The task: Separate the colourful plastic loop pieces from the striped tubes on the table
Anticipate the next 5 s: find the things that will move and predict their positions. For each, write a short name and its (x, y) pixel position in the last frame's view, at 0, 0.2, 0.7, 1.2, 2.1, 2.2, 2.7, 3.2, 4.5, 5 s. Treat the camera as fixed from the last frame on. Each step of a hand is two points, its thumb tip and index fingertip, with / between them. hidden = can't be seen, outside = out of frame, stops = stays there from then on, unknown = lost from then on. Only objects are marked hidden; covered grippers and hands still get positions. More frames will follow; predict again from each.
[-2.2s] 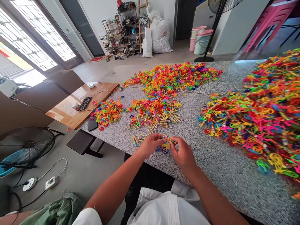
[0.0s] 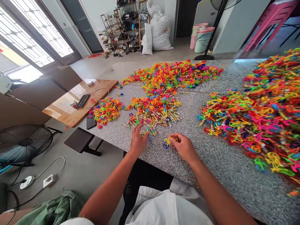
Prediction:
yellow plastic loop piece with dark blue ring: (167, 142) (165, 138) (159, 135) (165, 137) (167, 139) (168, 140) (170, 139) hidden hidden hidden
yellow plastic loop piece with light blue ring: hidden hidden hidden hidden hidden hidden hidden hidden (147, 134) (153, 136)
left hand: (151, 133)/(147, 127) (165, 142)/(163, 138) (160, 135)/(158, 135) (166, 137)/(165, 138) (169, 138)/(167, 140) (170, 140)/(168, 140) (170, 139)/(168, 143) (149, 132)/(145, 130) (147, 134)/(147, 133) (155, 136)/(153, 138)
right hand: (170, 138)/(169, 137) (167, 138)/(166, 135) (173, 137)/(171, 136) (173, 140)/(173, 140) (176, 139)/(176, 143) (176, 139)/(177, 142) (172, 140)/(174, 144) (179, 126)/(178, 126) (153, 134)/(152, 134) (159, 136)/(158, 137)

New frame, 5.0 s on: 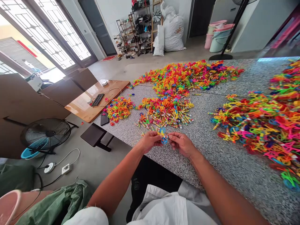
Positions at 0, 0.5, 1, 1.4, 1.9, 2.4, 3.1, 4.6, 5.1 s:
yellow plastic loop piece with light blue ring: (163, 136) (183, 128) hidden hidden hidden hidden hidden hidden hidden
orange plastic loop piece: hidden hidden hidden hidden (140, 114) (166, 129) (172, 133) hidden hidden
striped tube: hidden hidden hidden (163, 135) (167, 135) (172, 133) (178, 138) hidden hidden
left hand: (165, 136)/(164, 139) (157, 131)/(157, 129) (146, 121)/(142, 119) (145, 117)/(143, 114) (143, 114)/(141, 114) (167, 126)/(168, 126) (174, 131)/(172, 134) (155, 125)/(152, 125) (157, 122)/(154, 121)
right hand: (170, 137)/(168, 138) (191, 128)/(190, 129) (158, 133)/(159, 133) (166, 137)/(166, 136) (168, 137)/(168, 137) (173, 134)/(173, 135) (180, 139)/(179, 140) (154, 143)/(154, 141) (171, 134)/(173, 136)

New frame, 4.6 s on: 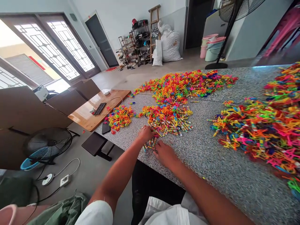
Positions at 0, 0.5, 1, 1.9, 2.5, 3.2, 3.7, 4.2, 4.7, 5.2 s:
green and red plastic loop piece: hidden hidden (170, 141) (172, 144) (173, 147) hidden hidden hidden hidden hidden
striped tube: hidden (173, 137) (178, 140) (182, 144) (180, 148) hidden hidden hidden hidden hidden
yellow plastic loop piece with orange ring: hidden hidden hidden hidden hidden hidden hidden hidden (161, 131) (169, 134)
pink plastic loop piece: hidden hidden hidden hidden hidden hidden hidden hidden (155, 132) (163, 137)
left hand: (156, 133)/(152, 132) (157, 129)/(154, 128) (171, 140)/(169, 138) (173, 143)/(171, 142) (172, 146)/(171, 142) (155, 128)/(157, 127) (155, 128)/(152, 127) unknown
right hand: (154, 151)/(154, 149) (171, 141)/(173, 144) (174, 142)/(174, 139) (179, 142)/(178, 143) (176, 146)/(178, 148) (167, 138)/(163, 134) (166, 137)/(165, 135) (173, 143)/(170, 141) (175, 139)/(174, 138) (176, 140)/(174, 138)

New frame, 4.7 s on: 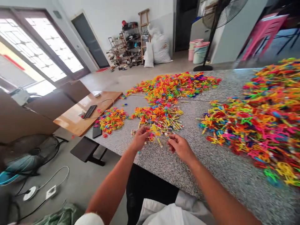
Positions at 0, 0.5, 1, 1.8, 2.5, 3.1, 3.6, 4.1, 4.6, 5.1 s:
yellow plastic loop piece with orange ring: (154, 132) (161, 135) (163, 136) (164, 140) (166, 141) (168, 144) (164, 143) (161, 143) (161, 143) (149, 139)
pink plastic loop piece: (148, 134) (156, 138) (158, 138) (161, 140) (164, 145) (164, 144) (163, 144) (184, 137) hidden hidden
striped tube: (168, 136) (166, 138) (166, 141) (168, 143) (170, 145) (170, 147) (172, 150) (191, 140) hidden hidden
left hand: (153, 132)/(149, 130) (159, 135)/(157, 131) (162, 137)/(161, 133) (165, 140)/(164, 135) (166, 141)/(164, 134) (165, 144)/(164, 132) (163, 142)/(163, 133) (164, 136)/(165, 131) (160, 140)/(160, 136) (151, 135)/(148, 136)
right hand: (168, 140)/(167, 139) (168, 140)/(167, 138) (169, 142)/(167, 139) (170, 144)/(168, 142) (173, 146)/(171, 144) (172, 149)/(170, 146) (177, 146)/(175, 145) (192, 138)/(191, 139) (164, 147)/(162, 148) (160, 141)/(161, 141)

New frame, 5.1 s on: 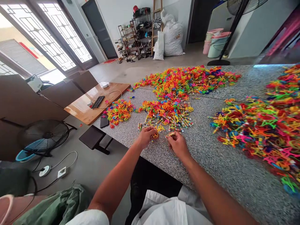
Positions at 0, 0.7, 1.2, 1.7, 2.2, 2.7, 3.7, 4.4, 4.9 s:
yellow plastic loop piece with orange ring: (157, 133) (171, 133) (242, 117) hidden hidden hidden hidden hidden hidden
striped tube: (170, 134) (179, 138) (249, 121) hidden hidden hidden hidden hidden hidden
yellow and blue plastic loop piece: hidden hidden hidden hidden hidden (182, 127) (239, 119) hidden hidden
striped tube: hidden hidden hidden hidden (185, 135) (190, 131) (249, 120) hidden hidden
left hand: (158, 130)/(155, 130) (171, 133)/(169, 136) (176, 123)/(177, 118) (176, 121)/(173, 121) (176, 120)/(176, 120) (183, 128)/(180, 130) (166, 117)/(167, 117) (172, 119)/(168, 118) (166, 133)/(165, 131)
right hand: (167, 136)/(168, 137) (176, 137)/(175, 135) (239, 124)/(232, 124) (177, 131)/(177, 129) (186, 139)/(186, 138) (190, 131)/(189, 130) (242, 125)/(236, 122) (179, 125)/(182, 124) (184, 134)/(184, 131)

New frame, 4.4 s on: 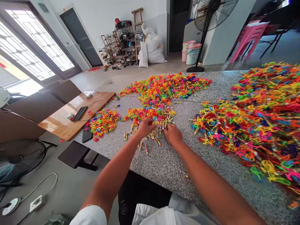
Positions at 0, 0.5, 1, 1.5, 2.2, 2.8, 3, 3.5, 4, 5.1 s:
yellow plastic loop piece with light blue ring: hidden (149, 137) (155, 140) (159, 143) (160, 146) (164, 146) (164, 146) (168, 150) hidden hidden
striped tube: hidden hidden (164, 136) (165, 143) (166, 145) (169, 145) (170, 146) (174, 151) hidden hidden
left hand: (156, 126)/(153, 125) (152, 141)/(150, 139) (152, 141)/(151, 138) (157, 141)/(158, 134) (160, 144)/(160, 136) (163, 145)/(162, 135) (165, 147)/(164, 135) (167, 148)/(165, 137) (165, 116)/(168, 110) (167, 133)/(167, 134)
right hand: (165, 131)/(167, 129) (170, 139)/(169, 136) (166, 140)/(166, 139) (168, 144)/(165, 142) (169, 145)/(167, 144) (172, 145)/(168, 144) (173, 146)/(170, 145) (179, 150)/(176, 149) (176, 127)/(176, 125) (179, 137)/(179, 136)

